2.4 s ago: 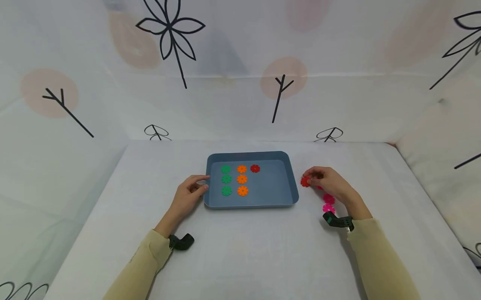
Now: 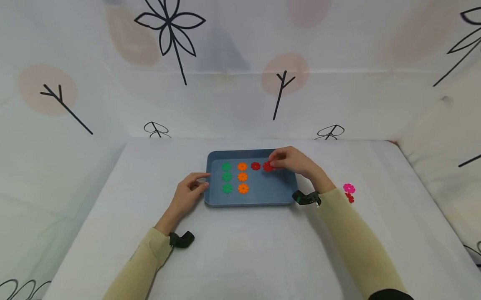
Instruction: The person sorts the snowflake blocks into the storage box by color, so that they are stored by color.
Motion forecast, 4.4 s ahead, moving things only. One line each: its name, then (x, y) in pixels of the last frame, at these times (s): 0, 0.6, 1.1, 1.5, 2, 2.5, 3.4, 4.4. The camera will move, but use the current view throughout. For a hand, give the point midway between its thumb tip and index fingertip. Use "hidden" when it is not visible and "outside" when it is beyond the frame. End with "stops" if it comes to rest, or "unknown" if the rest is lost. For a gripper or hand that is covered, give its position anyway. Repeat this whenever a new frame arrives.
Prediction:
red snowflake block: (268, 167) (264, 167) (263, 167) (262, 170) (262, 174) (258, 176) stops
right hand: (277, 164) (273, 164) (271, 165) (271, 168) (271, 171) (268, 172) (268, 170) (328, 172)

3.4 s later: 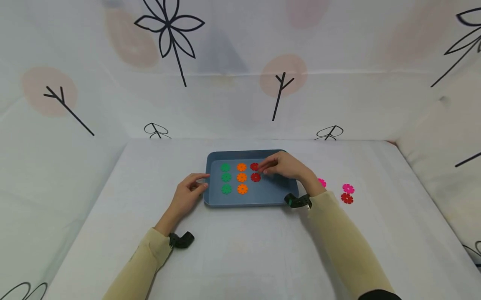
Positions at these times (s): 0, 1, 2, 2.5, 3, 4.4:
right hand: (268, 171) (326, 172) (362, 199) (358, 200) stops

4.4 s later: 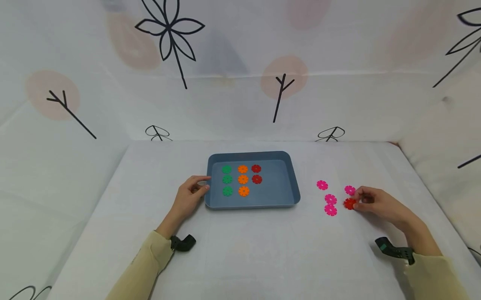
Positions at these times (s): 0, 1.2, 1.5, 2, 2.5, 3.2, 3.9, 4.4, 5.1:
red snowflake block: (349, 203) (334, 183) (318, 178) (291, 176) (271, 179) (263, 180) (262, 186) (262, 187) (259, 190)
right hand: (361, 204) (347, 181) (329, 176) (299, 173) (279, 176) (270, 177) (270, 183) stops

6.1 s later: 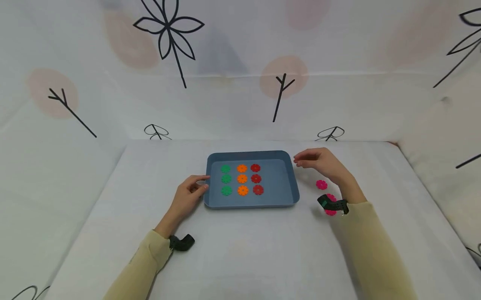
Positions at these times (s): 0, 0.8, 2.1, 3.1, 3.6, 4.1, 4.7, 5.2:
pink snowflake block: (322, 184) (322, 184) (323, 183) (319, 175) (306, 169) (291, 161) (273, 159) (268, 160)
right hand: (304, 161) (331, 184) (330, 184) (331, 172) (318, 167) (301, 159) (283, 156) (278, 157)

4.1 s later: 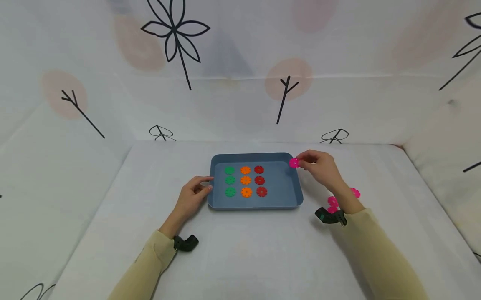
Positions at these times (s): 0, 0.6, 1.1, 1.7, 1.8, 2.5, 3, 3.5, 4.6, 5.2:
pink snowflake block: (295, 163) (277, 161) (271, 162) (271, 164) stops
right hand: (305, 161) (286, 158) (282, 159) (281, 161) (281, 161) (282, 161) (281, 160) (294, 158) (365, 184) (360, 190)

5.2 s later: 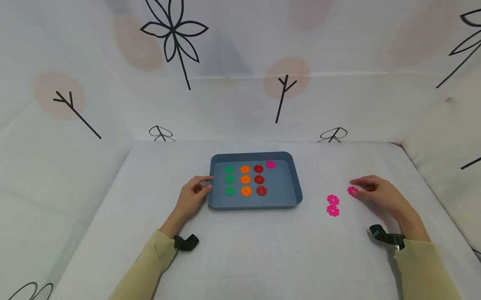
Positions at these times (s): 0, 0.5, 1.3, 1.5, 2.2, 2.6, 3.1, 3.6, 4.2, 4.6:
pink snowflake block: (353, 191) (354, 191) (354, 189) (354, 190) (349, 184) (334, 176) (313, 168) (291, 164) (276, 165) (274, 171)
right hand: (359, 188) (360, 190) (361, 189) (362, 187) (360, 178) (345, 170) (323, 164) (301, 161) (284, 162) (282, 166)

